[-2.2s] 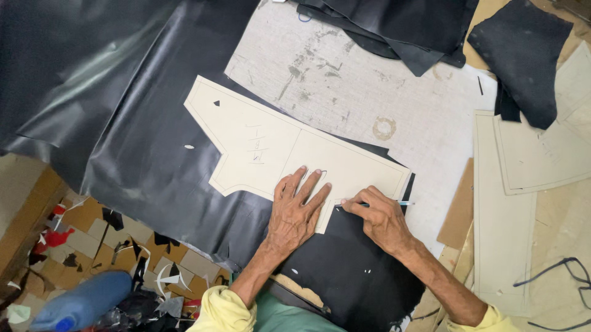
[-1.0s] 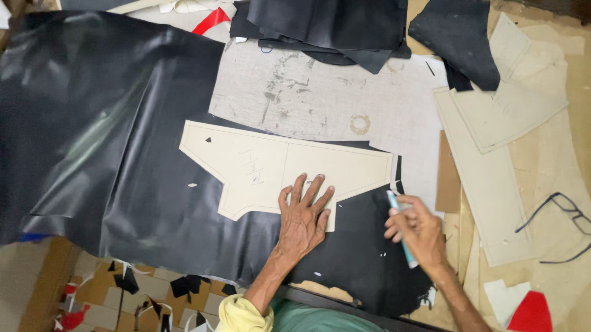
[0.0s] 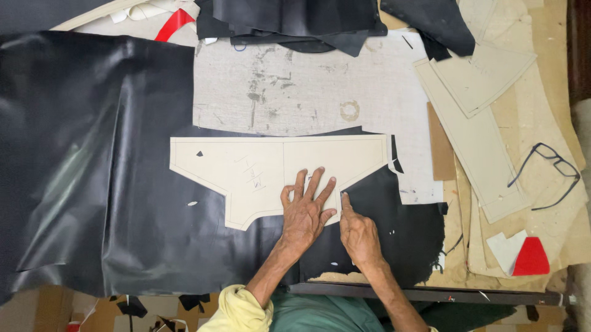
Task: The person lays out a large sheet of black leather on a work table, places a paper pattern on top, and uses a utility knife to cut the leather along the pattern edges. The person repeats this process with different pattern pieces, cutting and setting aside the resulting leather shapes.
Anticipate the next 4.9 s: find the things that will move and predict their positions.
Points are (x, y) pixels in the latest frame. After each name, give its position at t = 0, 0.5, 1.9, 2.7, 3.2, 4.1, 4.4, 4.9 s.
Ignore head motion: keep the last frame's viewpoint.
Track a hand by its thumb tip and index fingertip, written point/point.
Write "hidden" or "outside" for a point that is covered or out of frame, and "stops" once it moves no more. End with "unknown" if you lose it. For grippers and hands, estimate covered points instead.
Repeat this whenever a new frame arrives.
teal utility knife: hidden hidden hidden (319, 166) (295, 184) hidden hidden hidden
left hand: (336, 214)/(333, 180) (331, 211)/(322, 178) (317, 200)/(317, 181) (305, 194)/(305, 172) (252, 194)/(257, 166) (257, 182)/(271, 175) (256, 182)/(268, 174) (258, 188)/(263, 177)
right hand: (343, 216)/(347, 196) (342, 245)/(343, 220) (368, 220)/(335, 212) (323, 167)/(322, 162) (307, 191)/(301, 178) (276, 220)/(250, 211) (283, 221)/(255, 213) (283, 198)/(257, 208)

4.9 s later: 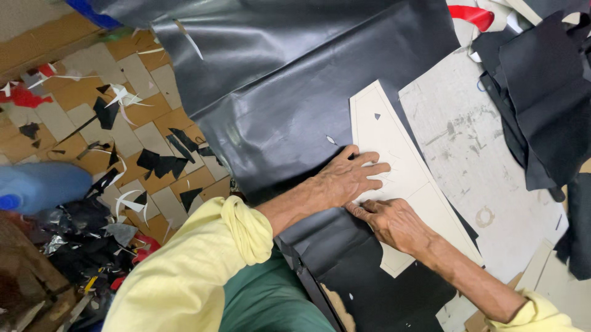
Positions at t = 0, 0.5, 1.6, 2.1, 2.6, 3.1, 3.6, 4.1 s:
teal utility knife: hidden hidden hidden (467, 303) outside stops
large cream paper pattern: (406, 184) (406, 184) (406, 184) (406, 184) (397, 183) (410, 168) (370, 19) (371, 24)
large cut black leather panel: hidden hidden hidden hidden hidden (408, 225) (380, 200) (404, 228)
left hand: (363, 189)/(376, 186) (360, 189)/(377, 187) (356, 190)/(374, 185) (342, 187)/(363, 176) (338, 160)/(325, 133) (347, 143)/(355, 123) (307, 86)/(309, 67) (362, 150)/(378, 123)
right hand: (372, 217)/(348, 200) (383, 245)/(368, 215) (370, 289)/(378, 266) (455, 306)/(457, 301) (437, 255)/(461, 254) (438, 249)/(470, 258) (433, 255)/(455, 265) (440, 288)/(447, 284)

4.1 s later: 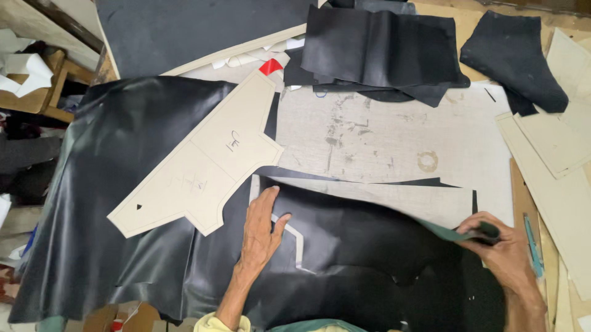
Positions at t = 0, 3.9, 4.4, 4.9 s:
left hand: (287, 217)/(277, 193) outside outside outside

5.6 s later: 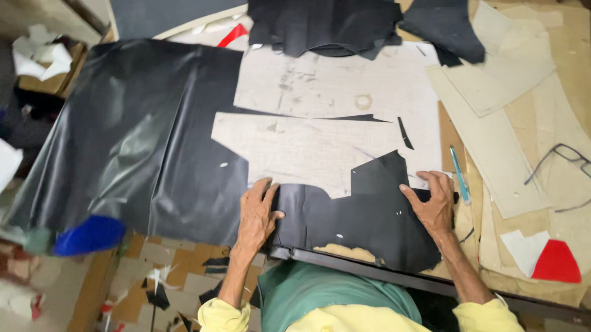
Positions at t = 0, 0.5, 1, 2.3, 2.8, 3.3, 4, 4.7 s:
large black leather sheet: (185, 148) (194, 131) (199, 125) (190, 122) (184, 136) (174, 164) stops
small card pattern with printed back: (489, 26) (489, 26) (489, 26) (489, 26) (500, 25) (522, 143) (320, 212) (282, 202)
left hand: (280, 213)/(274, 186) (280, 211)/(274, 205) (232, 183)/(232, 148) (360, 216)/(362, 211) (357, 222)/(361, 212) (338, 211)/(310, 186) (290, 232)/(290, 215) (272, 226)/(264, 214)
right hand: (402, 187)/(419, 175) (413, 194)/(416, 197) (338, 150)/(349, 142) (519, 41)/(530, 25) (470, 38)/(547, 14) (537, 132)/(536, 141) (353, 251)/(352, 243) (460, 192)/(468, 183)

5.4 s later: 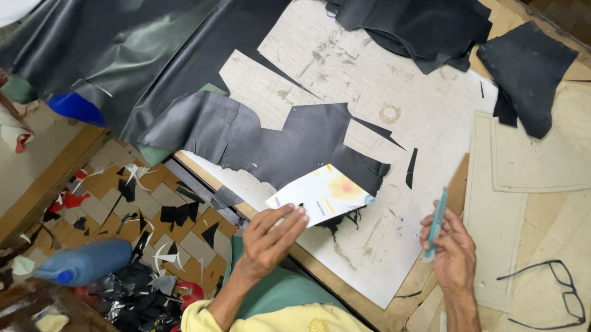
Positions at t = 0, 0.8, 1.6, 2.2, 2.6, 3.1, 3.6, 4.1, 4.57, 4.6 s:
teal utility knife: (436, 221) (387, 193) (391, 193) (387, 194) (424, 182) (418, 193) (412, 203) (407, 213) (365, 223) (364, 222)
small card pattern with printed back: (321, 195) (333, 189) (335, 192) (334, 189) (334, 186) (336, 199) stops
left hand: (299, 225)/(308, 218) (292, 216)/(299, 201) (293, 219)/(298, 205) (322, 220)/(339, 201) (340, 214)/(352, 196) (345, 220)/(354, 202) (340, 223)/(355, 205) (336, 217)/(355, 200) (324, 219)/(355, 205) (324, 220)/(355, 206)
right hand: (438, 239)/(437, 207) (375, 198)/(377, 186) (377, 196)/(379, 191) (378, 195)/(381, 196) (416, 191)/(420, 173) (364, 177)/(354, 163) (368, 201)/(358, 178) (418, 232)/(410, 211) (365, 216)/(374, 213) (366, 215)/(373, 212)

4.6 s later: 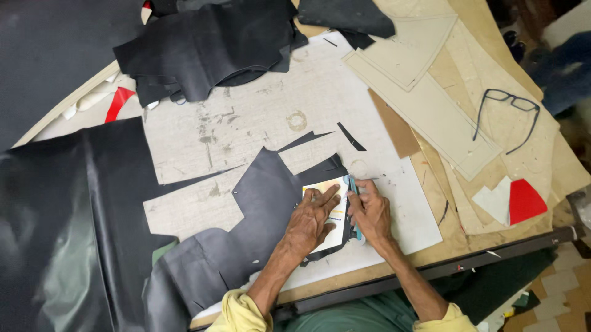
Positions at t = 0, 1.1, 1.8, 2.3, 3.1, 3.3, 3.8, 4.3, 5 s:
teal utility knife: (355, 201) hidden (438, 317) (318, 207) hidden hidden hidden hidden (379, 217)
left hand: (330, 230)/(337, 197) (332, 230)/(334, 205) (340, 209)/(338, 204) (338, 200)/(350, 209) (356, 207)/(349, 202) (351, 204)/(347, 203) (323, 232)/(337, 202) (318, 212)/(334, 196) (305, 223)/(310, 205)
right hand: (349, 194)/(352, 186) (401, 242)/(398, 220) (433, 298)/(442, 291) (316, 216)/(319, 195) (322, 266)/(327, 240) (319, 304)/(323, 276) (363, 252)/(331, 240) (341, 248)/(311, 244) (383, 224)/(377, 211)

